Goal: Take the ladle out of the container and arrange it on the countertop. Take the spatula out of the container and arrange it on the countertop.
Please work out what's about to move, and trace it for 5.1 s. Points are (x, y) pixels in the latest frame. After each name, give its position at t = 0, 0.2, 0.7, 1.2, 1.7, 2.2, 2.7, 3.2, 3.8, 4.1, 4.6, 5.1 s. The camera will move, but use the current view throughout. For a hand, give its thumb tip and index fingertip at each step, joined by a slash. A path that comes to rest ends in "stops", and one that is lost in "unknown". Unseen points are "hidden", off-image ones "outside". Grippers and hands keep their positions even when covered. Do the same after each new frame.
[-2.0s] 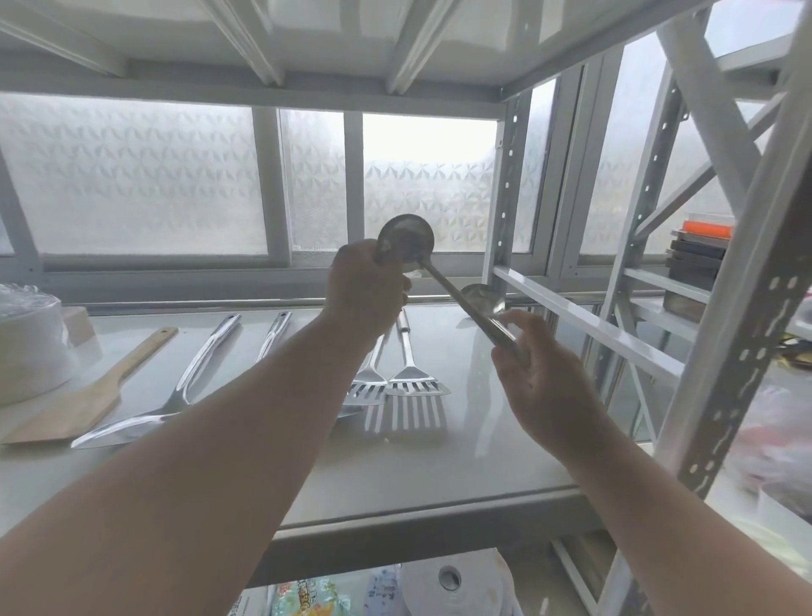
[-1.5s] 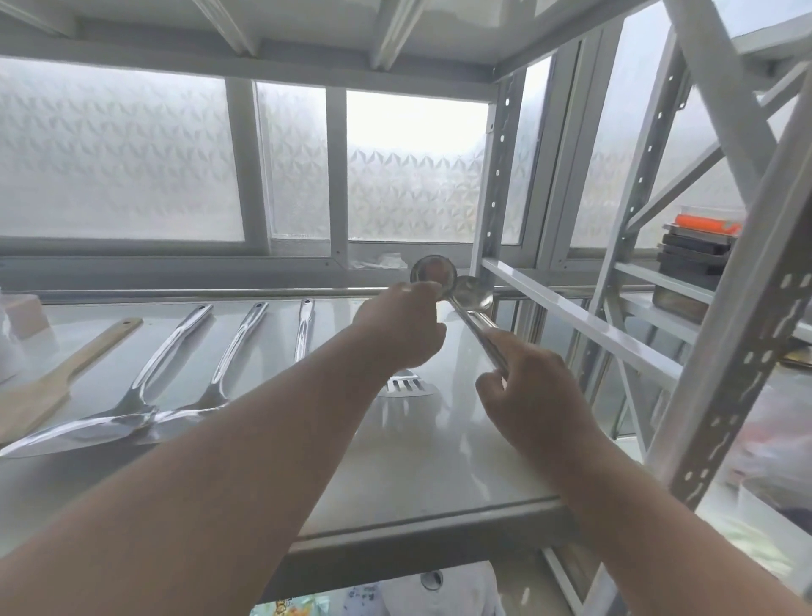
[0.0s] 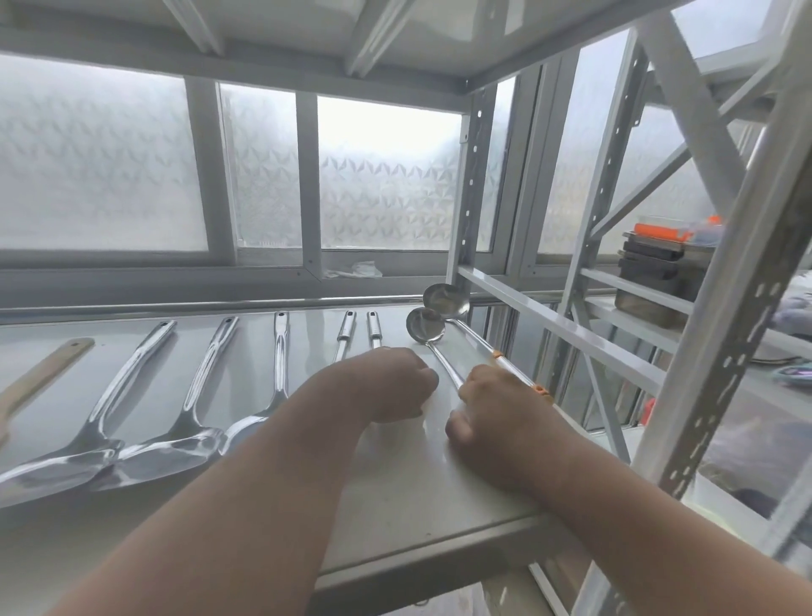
small all-steel ladle: (440, 357) (438, 350) (440, 348) (447, 349) (451, 348) (451, 348) (455, 344) (459, 347) (445, 341) (450, 347) stops
slotted steel spatula: (376, 340) (376, 340) (376, 340) (376, 340) (376, 340) (376, 340) (376, 340) (384, 364) (383, 317) (342, 288) (325, 282) (400, 349)
left hand: (422, 383)/(413, 382) (426, 382)/(417, 383) (416, 392)/(418, 405) (413, 394)/(422, 405) (413, 390)/(420, 405) (415, 390)/(416, 407) (420, 393)/(419, 407) (405, 401)/(387, 413) (327, 368)/(356, 355) (251, 280)/(275, 273) (176, 242)/(197, 251) (434, 355)/(431, 325)
right hand: (452, 403)/(468, 412) (441, 400)/(462, 403) (440, 381)/(457, 376) (443, 383)/(460, 385) (444, 381)/(460, 383) (447, 381)/(462, 383) (441, 382)/(453, 376) (442, 387)/(450, 385) (448, 394)/(439, 365) (440, 369)/(456, 284) (450, 334)/(445, 320) (445, 379)/(444, 375)

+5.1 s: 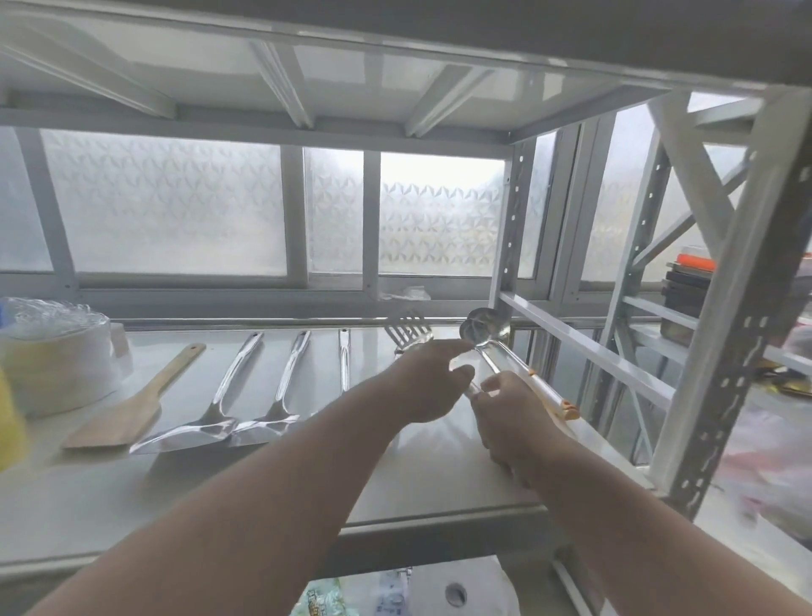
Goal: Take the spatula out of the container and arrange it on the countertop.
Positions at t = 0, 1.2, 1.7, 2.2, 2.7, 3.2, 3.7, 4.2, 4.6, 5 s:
slotted steel spatula: (392, 363) (392, 363) (392, 363) (392, 363) (392, 363) (392, 363) (392, 363) (392, 363) (388, 367) (367, 379)
left hand: (471, 367)/(471, 343) (406, 393)/(400, 398) (399, 396)/(393, 397) (397, 395)/(391, 397) (394, 396)/(386, 395) (405, 399)/(397, 405) (404, 397)/(393, 402) (397, 398)/(391, 393) (385, 400)/(372, 409) (345, 393)/(346, 398)
right hand: (480, 388)/(480, 385) (450, 414)/(452, 419) (460, 406)/(459, 408) (469, 403)/(468, 407) (475, 403)/(474, 405) (478, 400)/(476, 398) (480, 401)/(474, 401) (470, 397)/(477, 387) (455, 407)/(454, 391) (445, 410)/(439, 392)

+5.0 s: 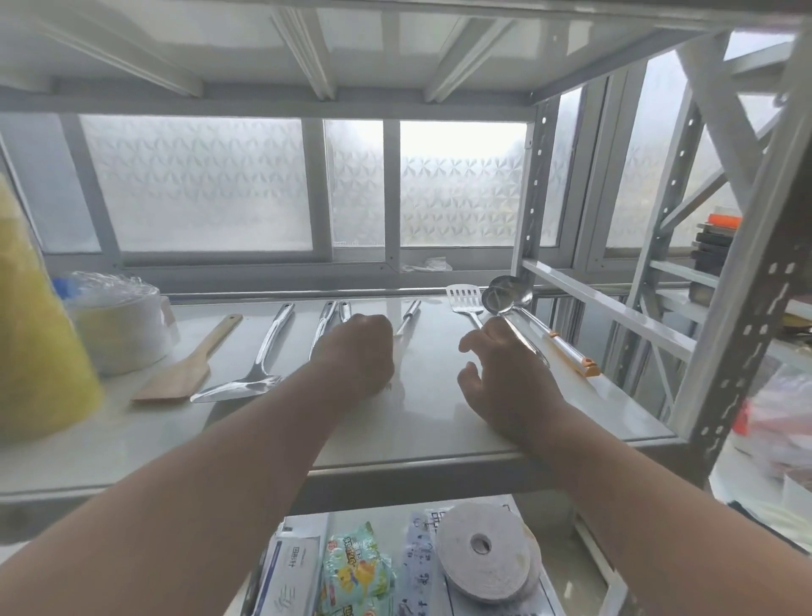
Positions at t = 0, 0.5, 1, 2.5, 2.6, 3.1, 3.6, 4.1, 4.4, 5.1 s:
slotted steel spatula: (397, 335) (399, 278) (409, 288) (435, 358) (437, 357) (428, 337) (430, 328) stops
left hand: (375, 352)/(377, 356) (339, 271)/(341, 275) (304, 213)/(355, 262) (434, 351)/(444, 360) (431, 353)/(435, 367) (437, 356)/(427, 360) (437, 343)/(434, 341) (438, 345)/(435, 355) (442, 347)/(445, 343) (442, 341)/(447, 331)
right hand: (470, 365)/(464, 350) (498, 334)/(508, 273) (504, 328)/(504, 332) (437, 383)/(448, 398) (434, 385)/(442, 397) (428, 396)/(420, 394) (443, 374)/(425, 367) (444, 372)/(426, 358) (448, 366)/(435, 361) (448, 361)/(433, 357)

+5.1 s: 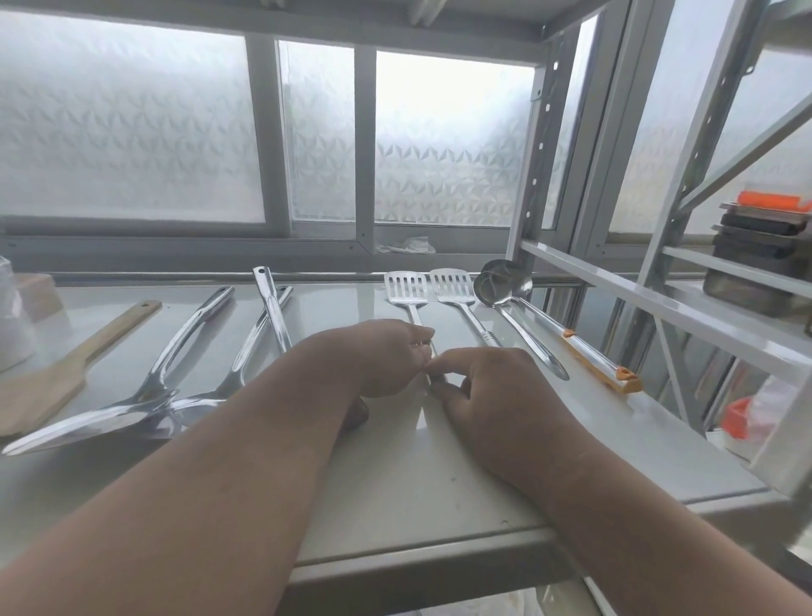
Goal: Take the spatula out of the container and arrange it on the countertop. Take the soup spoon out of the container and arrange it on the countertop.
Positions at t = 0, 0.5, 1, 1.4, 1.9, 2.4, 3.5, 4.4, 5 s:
solid steel spatula: (282, 334) (282, 334) (282, 334) (282, 334) (281, 373) (228, 293) (319, 335) (339, 350) (344, 330)
left hand: (428, 342)/(433, 328) (429, 340)/(434, 327) (429, 340)/(436, 327) (401, 343)/(413, 319) (318, 457)/(334, 422) (145, 264)/(173, 286) (354, 325)/(359, 259) (366, 345)/(349, 345) (351, 349)/(352, 336)
right hand: (439, 374)/(417, 368) (439, 373)/(416, 368) (437, 374)/(415, 366) (455, 353)/(434, 345) (438, 386)/(413, 375) (435, 405)/(408, 384) (379, 386)/(352, 444) (333, 441)/(337, 448) (339, 401)/(343, 417)

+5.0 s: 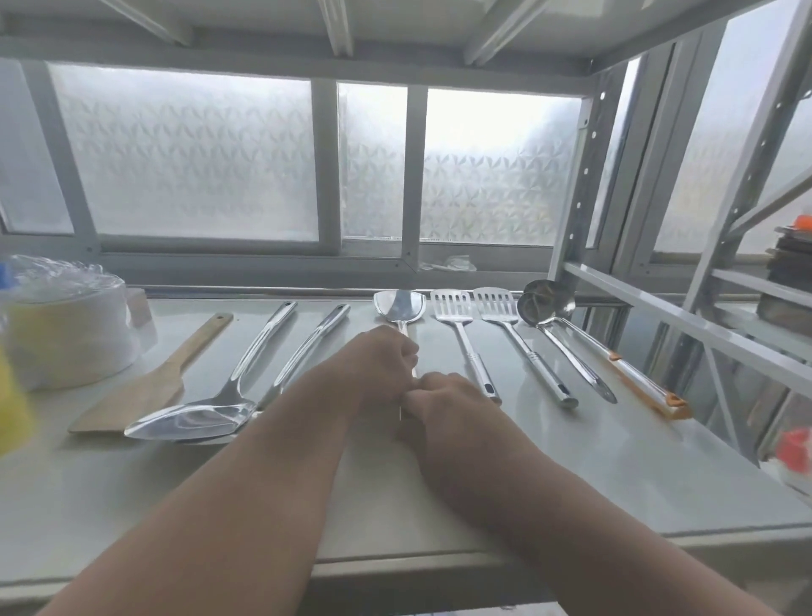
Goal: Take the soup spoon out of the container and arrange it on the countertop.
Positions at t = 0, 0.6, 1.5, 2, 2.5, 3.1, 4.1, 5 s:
solid steel spatula: (287, 372) (287, 372) (287, 372) (272, 383) (257, 394) (207, 272) (317, 281) (335, 403)
left hand: (408, 366)/(410, 354) (409, 353)/(416, 357) (408, 350)/(414, 358) (353, 335)/(357, 320) (215, 437)/(254, 425) (38, 215)/(78, 228) (183, 172)/(201, 206) (347, 376)/(338, 384)
right hand: (405, 414)/(407, 428) (420, 417)/(418, 431) (424, 414)/(418, 429) (407, 426)/(398, 395) (302, 454)/(306, 416) (395, 377)/(396, 295) (431, 414)/(437, 413) (314, 464)/(343, 461)

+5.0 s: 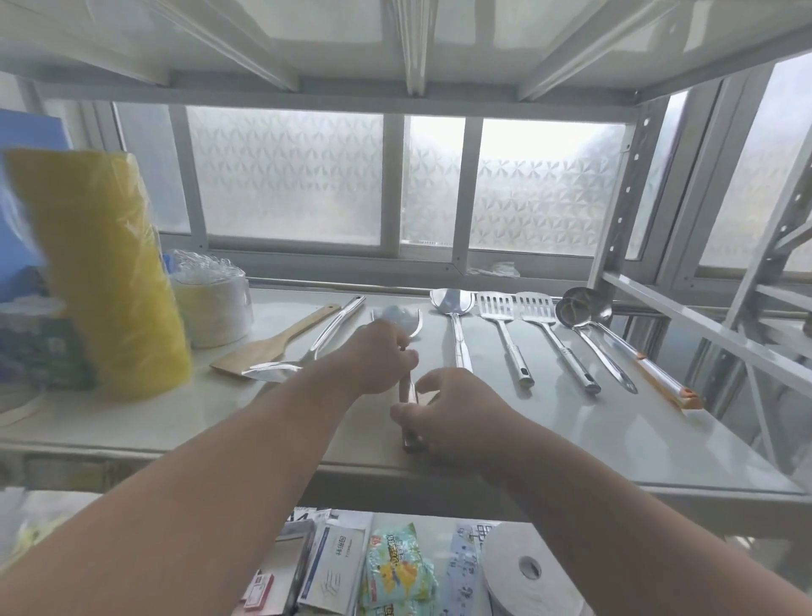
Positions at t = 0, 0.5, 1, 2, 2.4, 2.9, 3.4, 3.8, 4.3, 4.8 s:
solid steel spatula: (405, 368) (393, 378) (401, 345) (404, 337) stops
left hand: (411, 352)/(402, 359) (396, 360)/(386, 378) (395, 336)/(385, 352) (399, 333)/(392, 356) (400, 332)/(393, 355) (399, 333)/(392, 354) (396, 333)/(390, 351) (397, 334)/(390, 351) (388, 331)/(381, 351) (283, 381)/(292, 378)
right hand: (394, 403)/(411, 407) (382, 448)/(386, 441) (398, 406)/(403, 405) (402, 383)/(396, 389) (405, 376)/(397, 380) (403, 374)/(397, 380) (405, 373)/(399, 380) (406, 374)/(399, 379) (400, 388)/(399, 370) (413, 387)/(409, 374)

